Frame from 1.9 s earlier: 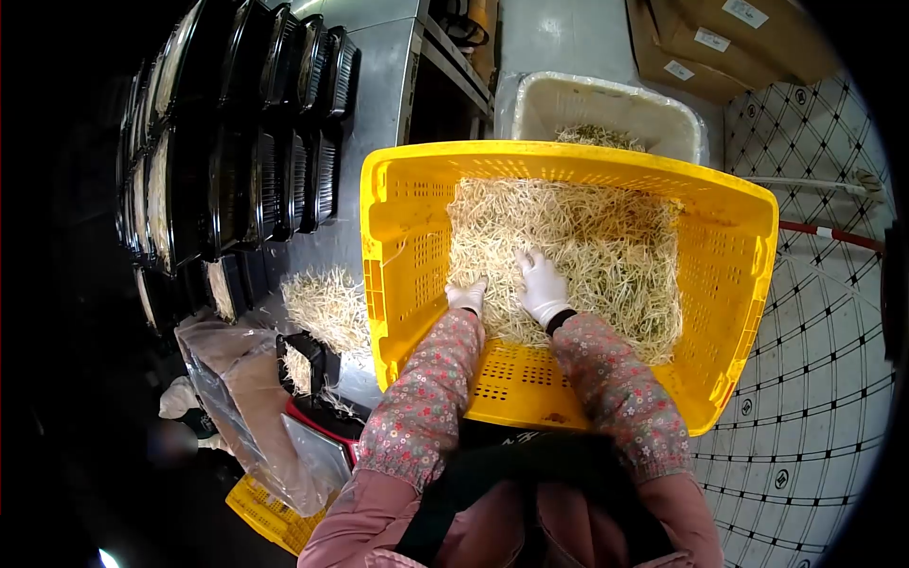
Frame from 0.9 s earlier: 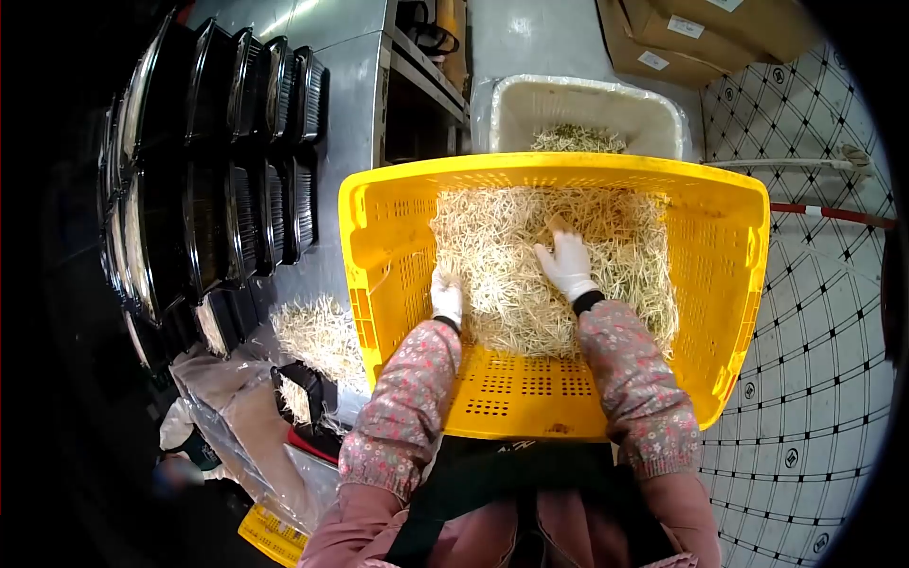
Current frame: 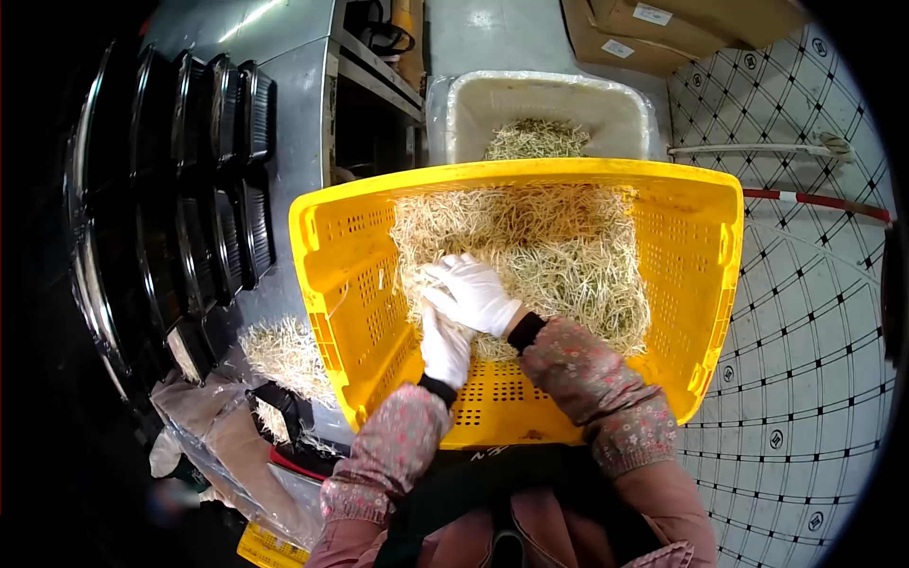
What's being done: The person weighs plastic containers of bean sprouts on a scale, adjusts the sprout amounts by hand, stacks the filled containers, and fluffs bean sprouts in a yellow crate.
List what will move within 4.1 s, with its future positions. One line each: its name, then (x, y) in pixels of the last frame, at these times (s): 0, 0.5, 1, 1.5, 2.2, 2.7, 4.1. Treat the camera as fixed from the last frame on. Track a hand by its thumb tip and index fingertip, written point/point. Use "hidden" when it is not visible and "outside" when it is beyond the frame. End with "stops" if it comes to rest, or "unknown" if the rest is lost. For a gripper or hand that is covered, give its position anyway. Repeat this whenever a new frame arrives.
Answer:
black plastic sprout tray: (276, 416) (276, 416) (276, 416) (276, 416) (276, 416) (277, 414) (308, 516)
handful of bean sprouts: hidden hidden hidden (491, 256) (470, 276) (480, 264) (309, 519)
left hand: (426, 300)/(448, 282) (469, 269)/(447, 239) (486, 337)/(466, 277) (466, 327)/(489, 292) (272, 457)/(262, 457) (277, 449)/(288, 437) (309, 529)/(290, 528)
right hand: (431, 293)/(431, 268) (476, 251)/(482, 219) (516, 322)/(493, 274) (502, 277)/(495, 245) (477, 297)/(481, 240) (488, 285)/(484, 251) (319, 525)/(295, 522)

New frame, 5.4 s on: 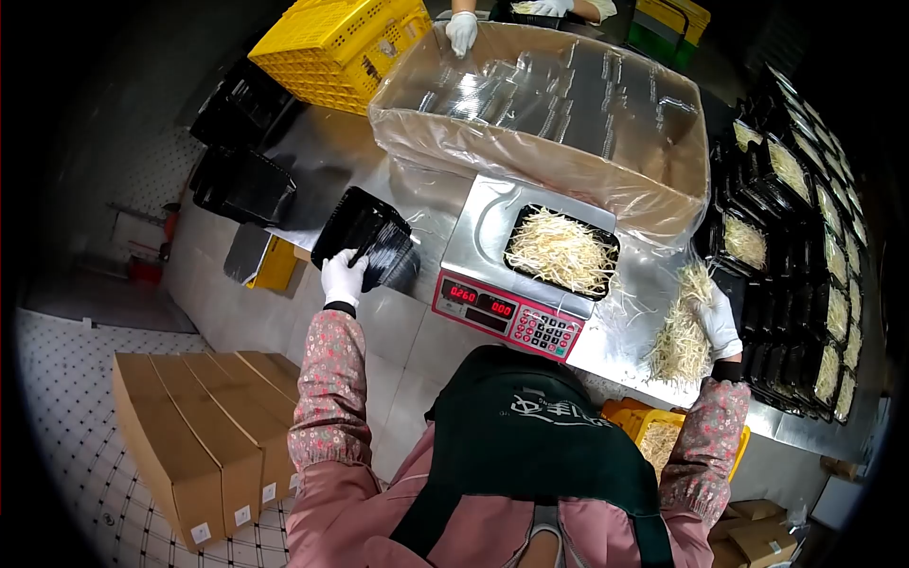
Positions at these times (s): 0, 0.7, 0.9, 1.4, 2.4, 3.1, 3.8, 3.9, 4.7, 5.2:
black plastic sprout tray: (561, 251) (561, 251) (561, 251) (571, 257) (572, 255) (574, 255) (519, 212) (529, 228) (558, 239) (558, 239)
black plastic sprout tray: (358, 239) (664, 294) (670, 295) (667, 286) stops
handful of bean sprouts: (561, 250) (561, 250) (561, 250) (588, 265) (573, 254) (551, 236) (530, 218) (545, 234) (555, 238) (555, 238)
left hand: (366, 260)/(352, 252) (638, 328)/(660, 319) (658, 331)/(688, 318) (585, 279)/(589, 236) (560, 266)/(569, 225) (576, 298)/(592, 242) (529, 233)/(525, 199) (544, 251)/(543, 211) (447, 197)/(440, 183) (404, 220)/(407, 206)
right hand: (692, 299)/(692, 275) (709, 306)/(735, 268) (697, 307)/(700, 293) (604, 293)/(615, 245) (579, 279)/(583, 255) (563, 264)/(584, 237) (568, 280)/(573, 252) (630, 263)/(644, 244) (615, 192)/(629, 171) (668, 148)/(668, 143)

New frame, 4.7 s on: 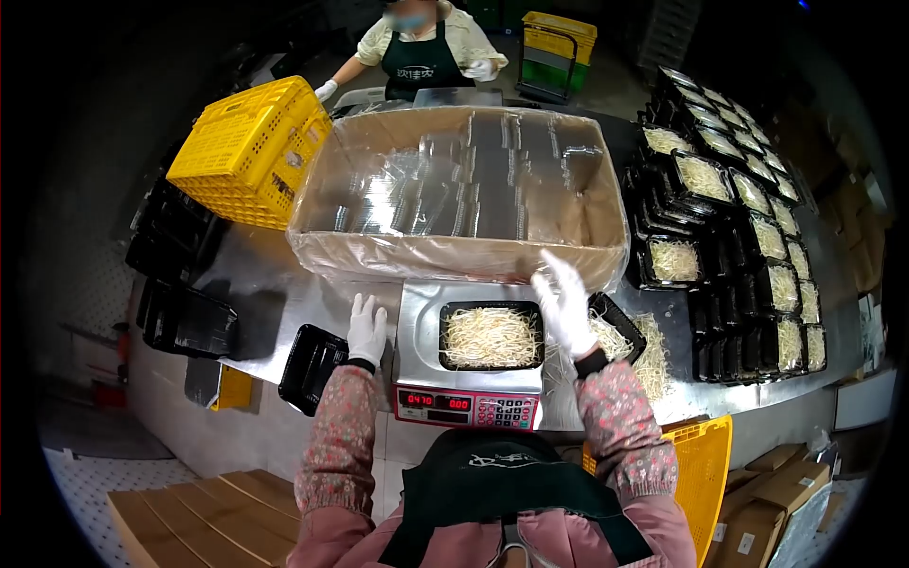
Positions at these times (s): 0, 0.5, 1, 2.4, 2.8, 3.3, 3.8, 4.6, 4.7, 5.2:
clear plastic lid: hidden (557, 215) (602, 180) (494, 330) stops
left hand: (381, 312)/(371, 298) (347, 356)/(347, 340) (348, 329)/(387, 314) (452, 311)/(455, 308) (428, 307)/(436, 296) (443, 317)/(446, 302) (364, 331)/(376, 323) (459, 309)/(455, 300) stops
right hand: (535, 280)/(545, 254) (579, 205)/(579, 199) (636, 192)/(631, 178) (532, 301)/(533, 305) (552, 290)/(547, 279) (471, 345)/(470, 311) (563, 323)/(559, 277) (546, 297)/(551, 313) (539, 304)/(544, 316) (534, 312)/(540, 316)

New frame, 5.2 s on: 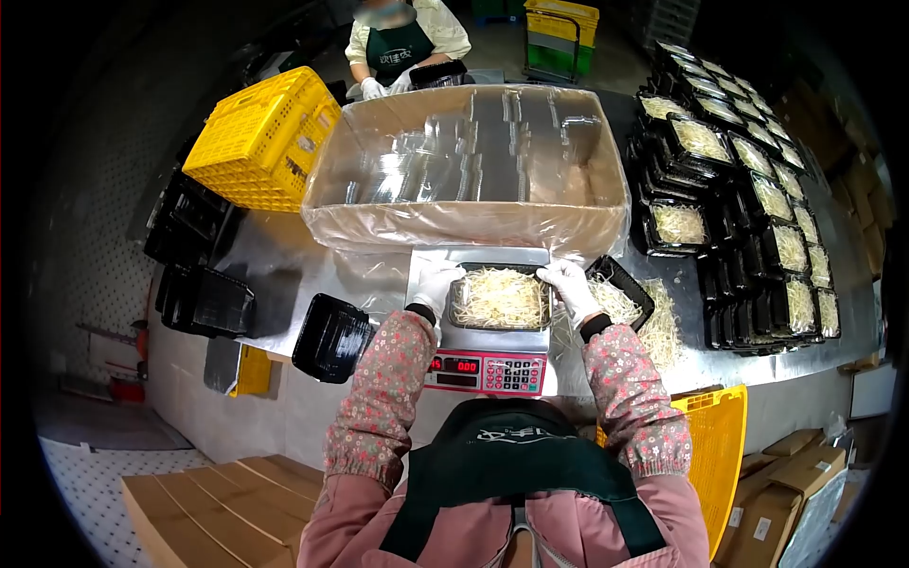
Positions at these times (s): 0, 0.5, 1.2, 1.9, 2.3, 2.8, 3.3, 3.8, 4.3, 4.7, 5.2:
black plastic sprout tray: (500, 298) (501, 297) (496, 292) (681, 213) (690, 211) stops
clear plastic lid: (500, 295) (501, 296) (496, 289) (682, 210) (691, 209) stops
handful of bean sprouts: (500, 298) (501, 297) (490, 296) (681, 213) (688, 209) (688, 209) (688, 209) hidden hidden hidden hidden
left hand: (462, 271)/(462, 268) (460, 320)/(457, 318) (500, 320)/(513, 325) (512, 324)/(518, 324) (451, 300)/(422, 271) (604, 421)/(629, 395) (660, 475)/(691, 454) (613, 493)/(644, 477) (626, 497)/(634, 491) (644, 465)/(663, 462) (628, 472)/(653, 473)
right hand: (538, 271)/(544, 275) (546, 318)/(552, 320) (458, 282)/(466, 249) (694, 237)/(693, 232) (717, 236)/(701, 240) (728, 467)/(726, 457) (675, 540)/(683, 549) (622, 496)/(640, 486) (629, 501)/(636, 493) (673, 490)/(677, 491) (631, 492)/(656, 478)

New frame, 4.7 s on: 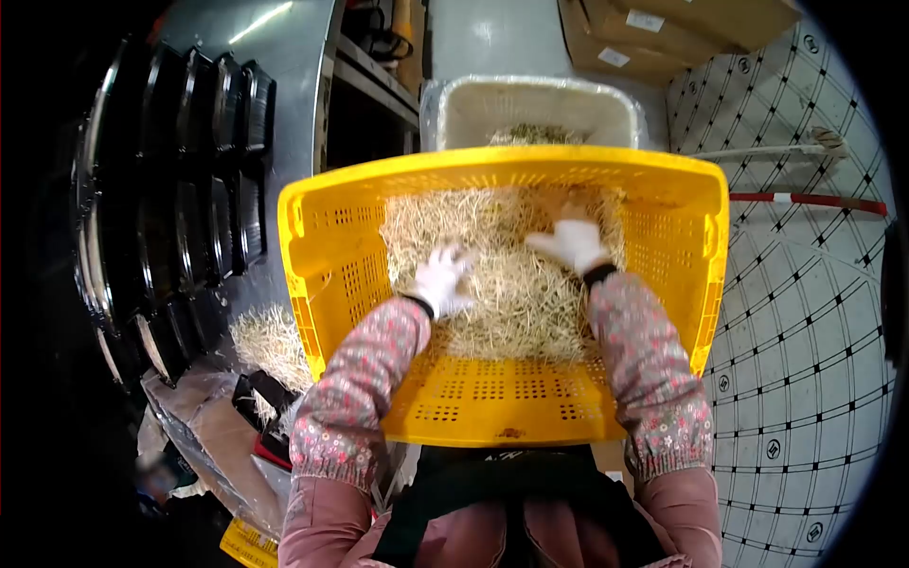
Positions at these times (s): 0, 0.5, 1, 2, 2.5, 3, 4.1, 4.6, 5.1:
handful of bean sprouts: hidden hidden hidden hidden hidden hidden hidden (500, 236) (476, 245)
left hand: (469, 302)/(476, 254) (470, 342)/(482, 294) (460, 330)/(463, 290) (427, 308)/(415, 285) (453, 265)/(440, 252) (430, 226)/(436, 222) (462, 335)/(444, 266) (434, 322)/(447, 297) (437, 292)/(441, 293)
right hand: (528, 241)/(543, 210) (508, 332)/(489, 292) (518, 311)/(493, 284) (493, 292)/(498, 255) (455, 276)/(463, 251) (444, 235)/(455, 221) (501, 315)/(478, 265) (516, 245)/(520, 237) (466, 262)/(493, 219)

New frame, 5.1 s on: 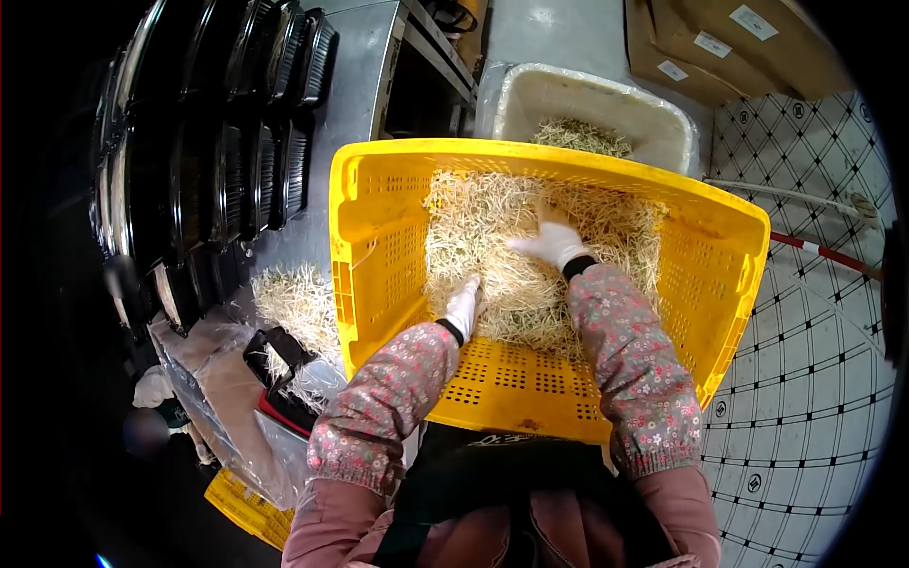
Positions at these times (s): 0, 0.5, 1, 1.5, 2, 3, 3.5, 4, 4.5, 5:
black plastic sprout tray: (276, 359) (276, 359) (276, 359) (273, 357) (262, 474) (279, 489) stops
handful of bean sprouts: (523, 234) (501, 252) (505, 245) (497, 282) (263, 474) (278, 489) (278, 475) (277, 471) (278, 491) (278, 491)
small tuft of bean sprouts: hidden hidden hidden hidden hidden hidden hidden (273, 451) (228, 457) (228, 463)
left hand: (473, 273)/(475, 274) (435, 322)/(455, 304) (292, 426)/(285, 414) (269, 378)/(267, 371) (278, 479)/(268, 471) (290, 496)/(267, 496) (292, 481)/(266, 475) (292, 474)/(268, 470) (288, 494)/(280, 493) (271, 500)/(269, 500)
right hand: (512, 250)/(542, 211) (506, 283)/(519, 224) (510, 256)/(518, 228) (509, 310)/(510, 256) (263, 462)/(250, 459) (255, 481)/(227, 470) (285, 458)/(262, 448) (276, 453)/(268, 446) (224, 457)/(221, 450) (225, 463)/(221, 455)

